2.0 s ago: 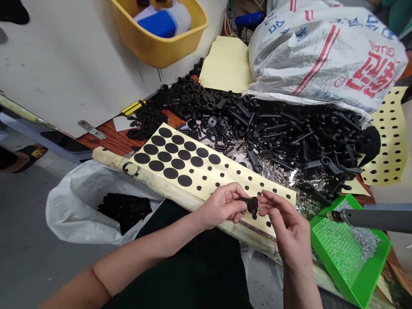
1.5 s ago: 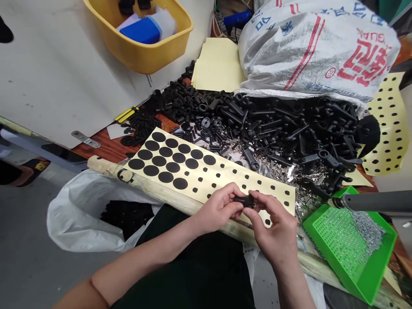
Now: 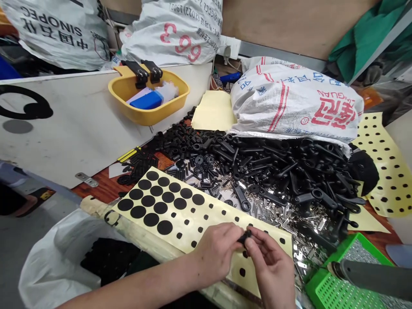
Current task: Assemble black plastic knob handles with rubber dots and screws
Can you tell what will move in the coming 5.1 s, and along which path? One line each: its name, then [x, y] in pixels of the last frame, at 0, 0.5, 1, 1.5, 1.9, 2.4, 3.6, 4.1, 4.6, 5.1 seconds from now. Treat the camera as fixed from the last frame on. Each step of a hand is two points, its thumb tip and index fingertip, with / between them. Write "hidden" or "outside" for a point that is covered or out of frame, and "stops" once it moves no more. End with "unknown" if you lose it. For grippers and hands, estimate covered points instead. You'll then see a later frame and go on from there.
black plastic stem with round base: [244, 238] [247, 230] [251, 230] [250, 237] [252, 240] [249, 238] [248, 244] [266, 231] [273, 227] [282, 239]
black plastic lever handle with ring: hidden hidden hidden hidden hidden hidden hidden hidden [269, 185] [248, 225]
left hand: [238, 240]/[241, 249] [246, 236]/[244, 231] [252, 238]/[248, 231] [249, 241]/[246, 239] [253, 245]/[248, 243] [250, 245]/[246, 240] [260, 262]/[263, 244] [272, 202]/[278, 197] [265, 186]/[271, 186] [235, 219]/[242, 222]
right hand: [247, 236]/[248, 229] [256, 236]/[255, 230] [260, 233]/[258, 231] [252, 244]/[253, 230] [253, 250]/[256, 236] [252, 246]/[256, 231] [260, 250]/[259, 254] [279, 236]/[275, 235] [283, 231]/[282, 231] [296, 245]/[297, 244]

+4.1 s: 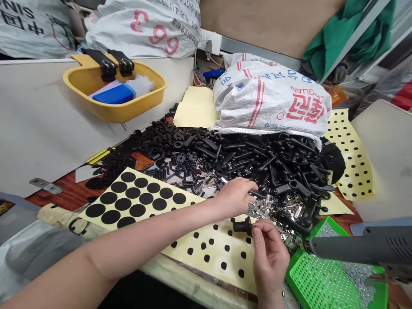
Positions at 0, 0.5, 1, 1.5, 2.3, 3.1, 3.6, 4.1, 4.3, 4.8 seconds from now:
black plastic stem with round base: [245, 226] [252, 220] [258, 232] [237, 256] [245, 246] [237, 239] [237, 238] [236, 243] [239, 247] [239, 250]
black plastic lever handle with ring: hidden [250, 181] [226, 222] [221, 234] [214, 253] [228, 239] [228, 239] [226, 244] [229, 251] [230, 253]
left hand: [252, 197]/[257, 192] [246, 182]/[252, 182] [213, 216]/[221, 219] [220, 235]/[220, 216] [225, 237]/[217, 233] [232, 248]/[236, 228] [230, 247]/[236, 228] [234, 249]/[236, 230] [236, 257]/[242, 238] [236, 259]/[244, 247]
right hand: [256, 229]/[253, 228] [261, 224]/[260, 224] [270, 236]/[271, 235] [248, 259]/[247, 257] [253, 250]/[254, 248] [245, 245]/[243, 246] [244, 245]/[241, 243] [246, 258]/[246, 245] [249, 252]/[244, 240] [244, 251]/[242, 245]

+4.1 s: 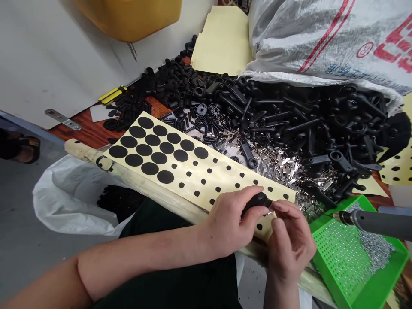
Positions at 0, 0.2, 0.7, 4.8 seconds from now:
black plastic stem with round base: [265, 203] [267, 206] [268, 209] [310, 249]
black plastic lever handle with ring: [253, 202] [257, 208] [259, 210] [294, 260]
left hand: [264, 207]/[264, 191] [265, 214]/[273, 199] [267, 216]/[275, 207] [267, 306]/[261, 294]
right hand: [275, 217]/[277, 205] [276, 212]/[271, 201] [272, 210]/[269, 205] [320, 259]/[318, 244]

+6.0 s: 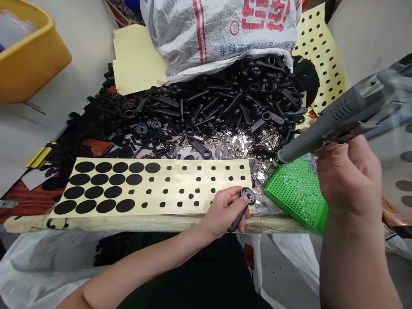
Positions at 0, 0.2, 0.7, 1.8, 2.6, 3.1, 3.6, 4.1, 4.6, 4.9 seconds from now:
black plastic lever handle with ring: [239, 217] [237, 218] [240, 214] [241, 213] [238, 199] [239, 199] [236, 200] [239, 202] stops
gray electric screwdriver: [341, 118] [342, 121] outside outside [344, 196] [333, 191] [317, 188] outside outside outside
left hand: [254, 196]/[252, 202] [253, 197]/[252, 202] [255, 198]/[254, 199] [254, 197]/[252, 198] [251, 195]/[248, 204] [252, 196]/[250, 204] [250, 198]/[251, 200] [250, 196]/[251, 198] [251, 196]/[250, 192] [251, 195]/[251, 197]
right hand: [331, 144]/[325, 123] [300, 149]/[303, 124] [352, 170]/[351, 177] [382, 189]/[361, 190] outside/[323, 195] [353, 220]/[302, 190] [285, 193]/[283, 185] outside/[394, 207] [411, 226]/[375, 212] [409, 228]/[374, 213]

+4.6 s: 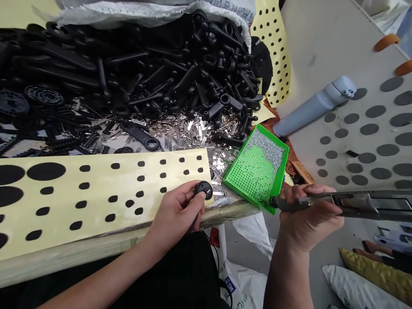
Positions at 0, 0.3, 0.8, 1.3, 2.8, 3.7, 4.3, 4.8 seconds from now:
black plastic stem with round base: [204, 191] [204, 190] [206, 192] [207, 194] [200, 195] [120, 227] [100, 236] [101, 234]
black plastic lever handle with ring: [196, 201] [196, 200] [198, 199] [195, 202] [189, 224] [105, 249] [84, 265] [85, 259]
gray electric screwdriver: [351, 204] [349, 204] [341, 219] [252, 193] hidden hidden hidden hidden
left hand: [208, 193]/[208, 187] [208, 192]/[209, 193] [209, 195]/[213, 190] [209, 199]/[214, 197] [202, 205]/[209, 190] [126, 253]/[146, 218] [106, 265]/[127, 222] [101, 265]/[126, 208]
right hand: [338, 207]/[311, 193] [337, 208]/[310, 194] outside/[331, 205] [315, 199]/[274, 182] [276, 152]/[244, 148] [122, 235]/[101, 225] [105, 252]/[96, 222] [105, 242]/[84, 231]

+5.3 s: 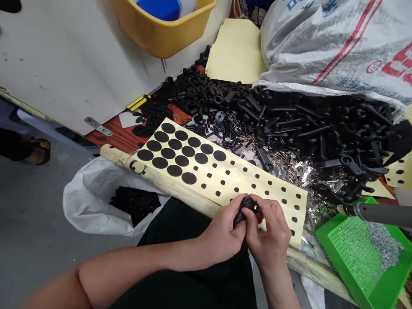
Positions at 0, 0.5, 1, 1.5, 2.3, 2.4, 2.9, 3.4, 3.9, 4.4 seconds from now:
black plastic stem with round base: [250, 204] [209, 188] [208, 171] [207, 170] [223, 174] [231, 181] [240, 184] stops
black plastic lever handle with ring: [239, 216] [196, 193] hidden hidden [211, 183] [221, 190] [232, 191] [234, 193] [233, 193] [232, 188]
black adhesive rubber ring pad: [220, 155] [220, 155] [220, 155] [214, 156] [245, 175] [247, 182] [245, 185] [244, 184] stops
left hand: [249, 222]/[261, 203] [216, 201]/[216, 177] [197, 170]/[217, 160] [199, 171]/[216, 162] [228, 183]/[231, 166] [237, 189]/[238, 172] [241, 192]/[244, 176] [243, 193]/[244, 177] [241, 195]/[245, 179] [239, 185]/[246, 181]
right hand: [250, 208]/[249, 196] [232, 178]/[232, 173] [221, 161]/[223, 165] [220, 162]/[218, 164] [249, 179]/[253, 177] [256, 186]/[270, 171] [254, 188]/[267, 175] [251, 187]/[264, 176] [250, 187]/[262, 176] [249, 188]/[260, 176]

